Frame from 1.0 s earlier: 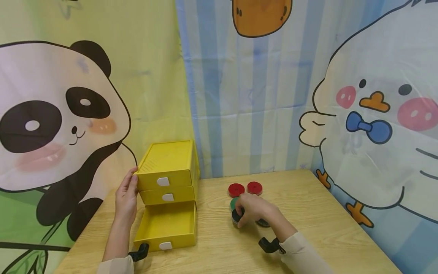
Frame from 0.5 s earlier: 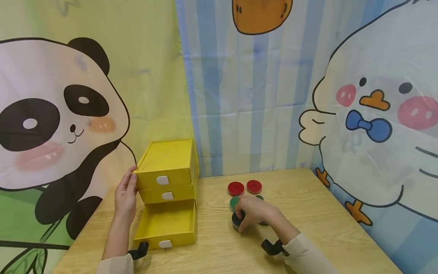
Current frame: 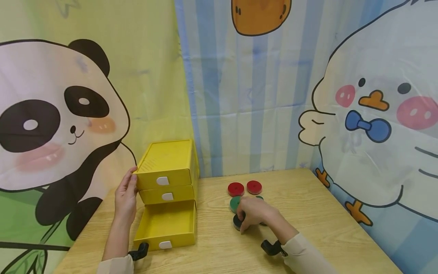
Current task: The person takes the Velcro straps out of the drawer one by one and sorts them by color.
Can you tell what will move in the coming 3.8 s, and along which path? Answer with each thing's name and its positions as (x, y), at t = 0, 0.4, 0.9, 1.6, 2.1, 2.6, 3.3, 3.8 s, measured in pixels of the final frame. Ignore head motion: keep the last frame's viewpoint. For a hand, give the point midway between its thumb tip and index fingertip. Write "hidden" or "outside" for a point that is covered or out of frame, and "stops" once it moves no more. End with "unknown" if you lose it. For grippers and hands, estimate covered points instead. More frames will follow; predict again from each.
yellow drawer with white handle: (166, 227) (166, 227) (165, 226) (165, 224) (165, 221) (166, 217) (166, 210) (165, 210)
right hand: (240, 228) (221, 219) (167, 249) (167, 242) (169, 232) (169, 221) (172, 213) (173, 213)

